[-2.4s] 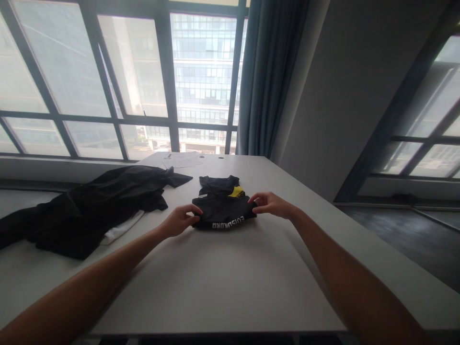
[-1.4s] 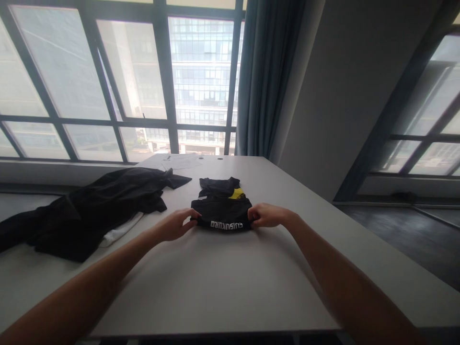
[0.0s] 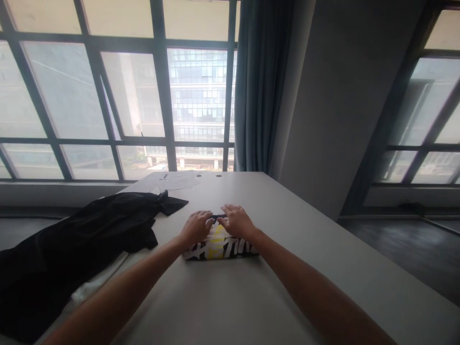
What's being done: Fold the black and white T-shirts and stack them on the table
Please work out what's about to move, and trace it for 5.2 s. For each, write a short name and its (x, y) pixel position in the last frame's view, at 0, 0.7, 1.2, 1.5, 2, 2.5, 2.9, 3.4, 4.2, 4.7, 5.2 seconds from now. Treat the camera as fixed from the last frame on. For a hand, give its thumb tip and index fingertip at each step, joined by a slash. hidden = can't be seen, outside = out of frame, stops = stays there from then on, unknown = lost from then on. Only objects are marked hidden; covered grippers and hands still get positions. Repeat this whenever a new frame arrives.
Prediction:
black T-shirt with white and yellow print: (220, 238) (212, 253) (201, 251) (205, 242) (208, 243) (194, 257) (201, 246) (214, 238) (272, 214) (271, 217) (273, 213)
left hand: (210, 217)/(212, 212) (208, 229)/(200, 218) (224, 239)/(219, 226) (217, 224)/(213, 216) (209, 228)/(206, 217) (218, 257)/(220, 233) (203, 241)/(202, 223) (203, 238)/(201, 224) (202, 237)/(202, 232) stops
right hand: (221, 216)/(223, 206) (234, 221)/(240, 213) (219, 232)/(218, 223) (221, 229)/(223, 218) (230, 221)/(237, 212) (219, 230)/(220, 223) (206, 252)/(205, 240) (237, 226)/(233, 227) (287, 219)/(283, 212) (266, 219)/(265, 216) (267, 218)/(268, 210)

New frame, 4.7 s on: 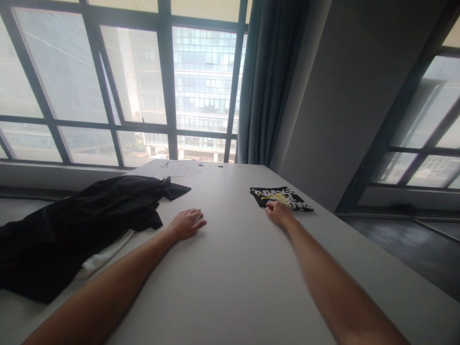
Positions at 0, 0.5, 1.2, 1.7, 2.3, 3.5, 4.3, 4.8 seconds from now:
black T-shirt with white and yellow print: (280, 199) (282, 197) (301, 195) stops
black Nike T-shirt: (90, 224) (90, 224) (94, 223) (183, 224) (201, 239) (229, 229) (223, 235) (226, 244)
left hand: (206, 221)/(205, 217) (205, 222)/(204, 218) (152, 196)/(148, 198) (230, 201)/(230, 202) (210, 235)/(207, 232) (206, 190)/(204, 190) (221, 196)/(226, 198) (219, 205)/(223, 206)
right hand: (268, 209)/(266, 206) (268, 208)/(269, 201) (259, 209)/(258, 210) (253, 211)/(251, 198) (264, 204)/(262, 203) (295, 191)/(298, 184) (245, 201)/(241, 190) (239, 214)/(229, 204)

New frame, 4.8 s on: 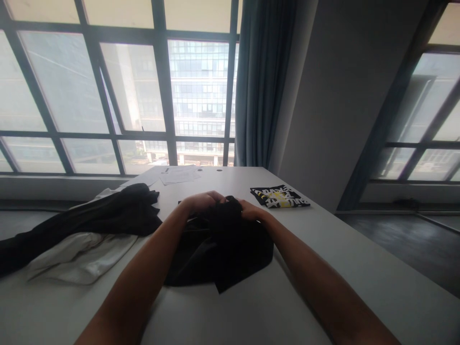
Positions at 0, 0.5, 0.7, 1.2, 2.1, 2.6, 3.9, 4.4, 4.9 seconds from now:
black Nike T-shirt: (221, 244) (221, 243) (221, 242) (223, 245) (223, 239) (218, 227) (221, 196) (220, 179) (224, 209)
left hand: (216, 209)/(219, 209) (211, 201)/(214, 207) (225, 198)/(222, 204) (219, 200)/(228, 203) (206, 189)/(214, 188) (187, 174)/(190, 173) (180, 157)/(180, 150) (188, 152)/(160, 111) (193, 164)/(188, 149)
right hand: (237, 216)/(227, 207) (240, 210)/(237, 211) (238, 206)/(235, 204) (230, 214)/(224, 203) (237, 209)/(239, 207) (243, 199)/(242, 193) (267, 163)/(273, 155) (271, 158)/(298, 127) (241, 170)/(249, 150)

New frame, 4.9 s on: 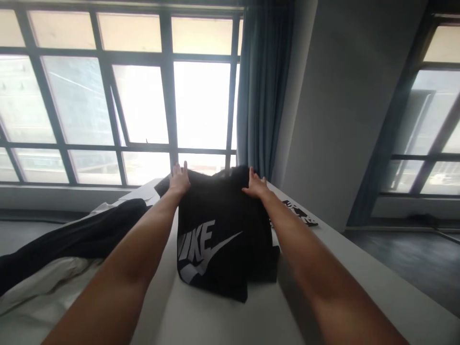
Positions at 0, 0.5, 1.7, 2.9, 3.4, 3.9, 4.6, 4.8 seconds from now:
black Nike T-shirt: (224, 230) (219, 243) (214, 218) (210, 228) (211, 230) (215, 236) (218, 243) (216, 252)
left hand: (192, 180)/(188, 165) (208, 239)/(201, 225) (215, 231)/(208, 233) (206, 262)/(204, 262) (200, 258)/(197, 250) (173, 266)/(177, 267) (191, 253)/(192, 239) (193, 258)/(192, 245)
right hand: (242, 187)/(250, 166) (230, 243)/(232, 230) (247, 220)/(248, 221) (268, 214)/(262, 211) (267, 236)/(275, 242) (275, 257)/(280, 254) (269, 239)/(266, 236) (273, 243)/(271, 243)

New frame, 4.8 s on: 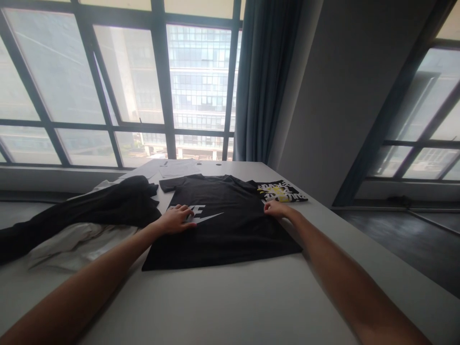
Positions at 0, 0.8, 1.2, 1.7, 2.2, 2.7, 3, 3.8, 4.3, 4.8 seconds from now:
black Nike T-shirt: (218, 217) (218, 217) (213, 221) (210, 217) (202, 210) (206, 214) (209, 212) stops
right hand: (267, 214)/(265, 214) (262, 202)/(262, 199) (254, 192)/(254, 189) (231, 161)/(233, 166) unknown

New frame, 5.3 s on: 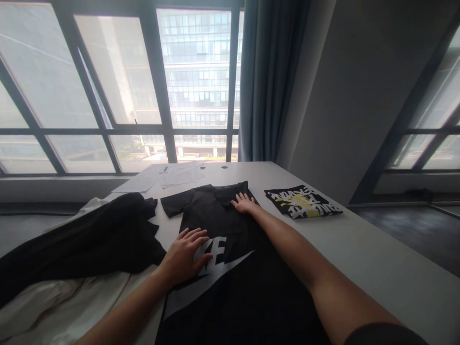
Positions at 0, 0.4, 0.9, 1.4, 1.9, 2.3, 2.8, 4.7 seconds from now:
black Nike T-shirt: (230, 249) (225, 236) (230, 245) (233, 253) (232, 256) (231, 255) (228, 248) (246, 247)
left hand: (212, 256)/(212, 240) (215, 261)/(214, 239) (214, 258)/(213, 249) (213, 261)/(212, 258) (211, 261)/(211, 257) (211, 260)/(211, 257) (212, 261)/(212, 244) unknown
right hand: (231, 200)/(237, 194) (232, 192)/(238, 187) (258, 222)/(264, 221) (291, 265)/(283, 252) (276, 270)/(256, 244) (262, 281)/(254, 246) (259, 238)/(261, 219) (249, 233)/(251, 222)

